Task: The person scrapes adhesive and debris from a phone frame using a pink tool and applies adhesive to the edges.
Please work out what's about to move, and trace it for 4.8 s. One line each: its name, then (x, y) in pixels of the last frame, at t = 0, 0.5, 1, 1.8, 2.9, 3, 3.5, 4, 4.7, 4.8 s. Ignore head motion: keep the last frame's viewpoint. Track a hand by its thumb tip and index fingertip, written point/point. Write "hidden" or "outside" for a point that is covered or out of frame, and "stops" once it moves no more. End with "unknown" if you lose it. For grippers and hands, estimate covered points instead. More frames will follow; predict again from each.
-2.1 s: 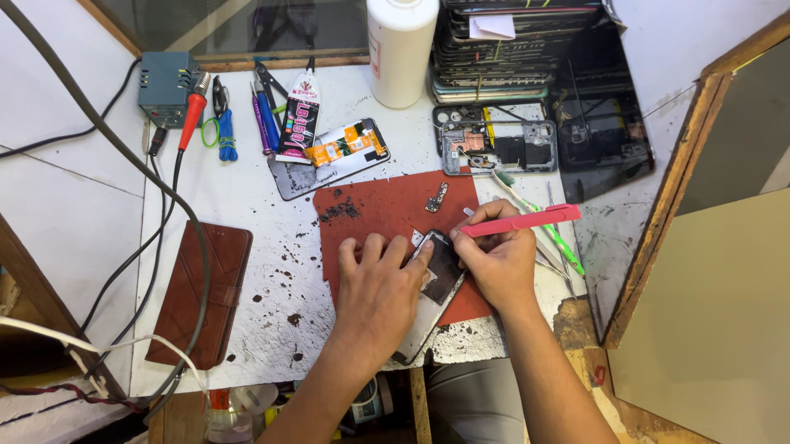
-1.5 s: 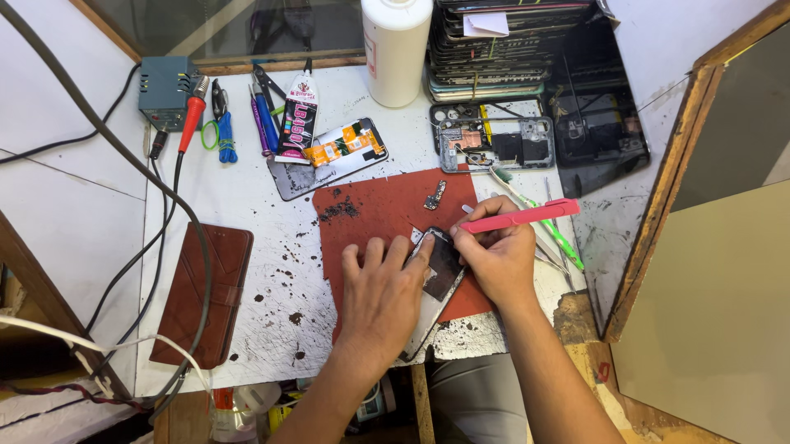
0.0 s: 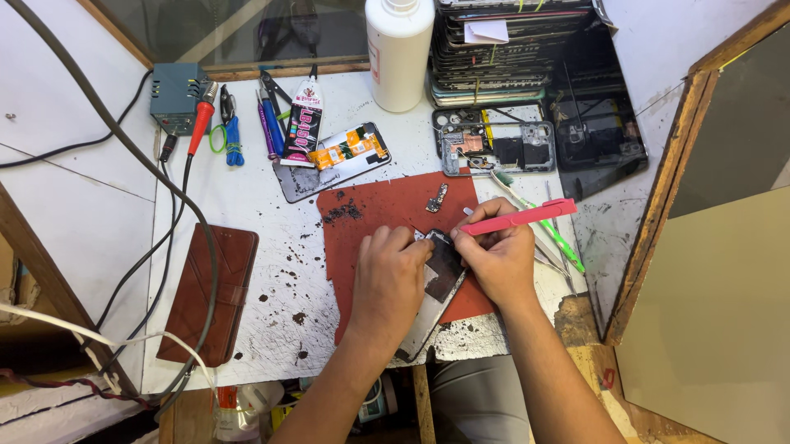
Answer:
pink craft knife: (516, 218) (516, 219) (517, 220) (515, 218) (562, 235) (559, 235) (551, 230) (528, 231) (499, 229) (497, 230)
silver and black phone frame: (420, 296) (418, 297) (418, 297) (418, 297) (393, 265) (373, 260) (373, 255) (389, 286) stops
left hand: (427, 253)/(434, 244) (395, 251)/(396, 247) (342, 221)/(337, 222) (406, 254)/(406, 222) (364, 316)/(358, 291) (348, 306)/(345, 287) (342, 307)/(330, 283) (406, 328)/(391, 329) (342, 271)/(336, 285) (326, 287)/(298, 266)
right hand: (456, 233)/(473, 226) (458, 233)/(472, 225) (455, 234)/(471, 227) (455, 232)/(471, 226) (495, 218)/(522, 216) (494, 217)/(521, 215) (487, 216)/(512, 215) (480, 226)/(486, 219) (451, 244)/(456, 235) (450, 243)/(455, 235)

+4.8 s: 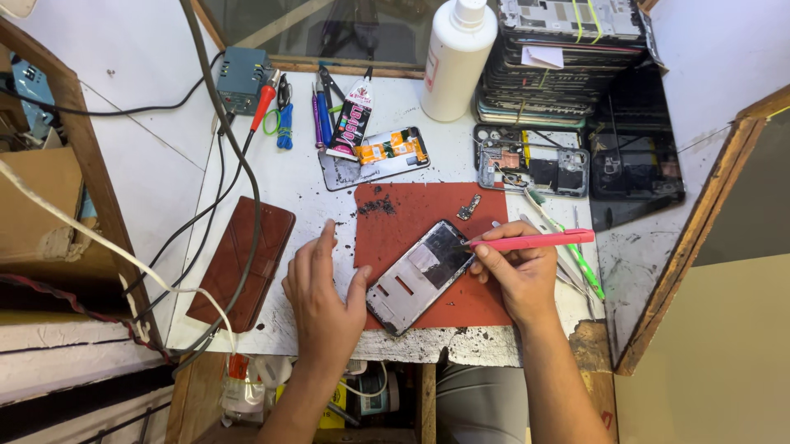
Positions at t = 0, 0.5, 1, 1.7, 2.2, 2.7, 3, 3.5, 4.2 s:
pink craft knife: (531, 241) (528, 241) (530, 244) (591, 255) (589, 253) (586, 254) (570, 263) (448, 301) (449, 303)
silver and black phone frame: (418, 279) (418, 279) (418, 279) (400, 289) (428, 303) (435, 298) (442, 292) (434, 294) (433, 292)
left hand: (360, 268)/(338, 244) (355, 287)/(340, 305) (378, 289)/(371, 278) (368, 306)/(359, 286) (465, 269)/(466, 225) (443, 359)/(406, 258) (452, 348)/(413, 254) (422, 367)/(364, 308) (421, 360)/(366, 308)
right hand: (483, 247)/(488, 240) (479, 247)/(485, 241) (480, 249)/(486, 243) (549, 227)/(557, 228) (542, 228)/(550, 229) (535, 229)/(545, 229) (513, 245)/(524, 244) (400, 318)/(408, 306) (397, 311)/(407, 304)

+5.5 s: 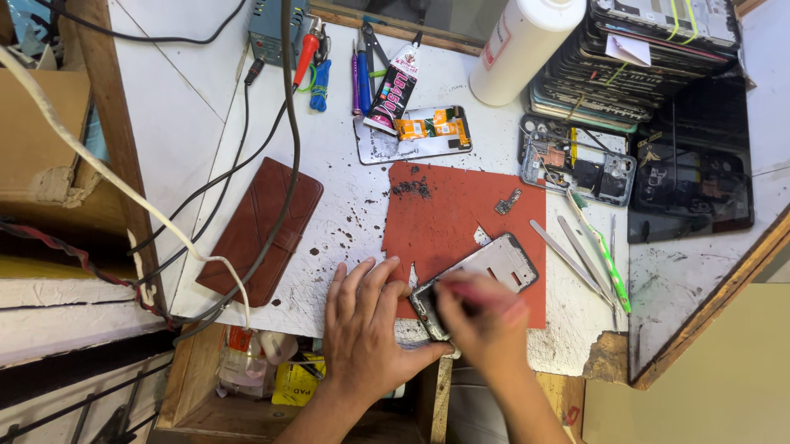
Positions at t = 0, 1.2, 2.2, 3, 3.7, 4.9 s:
pink craft knife: (484, 296) (497, 302) (496, 305) (500, 302) stops

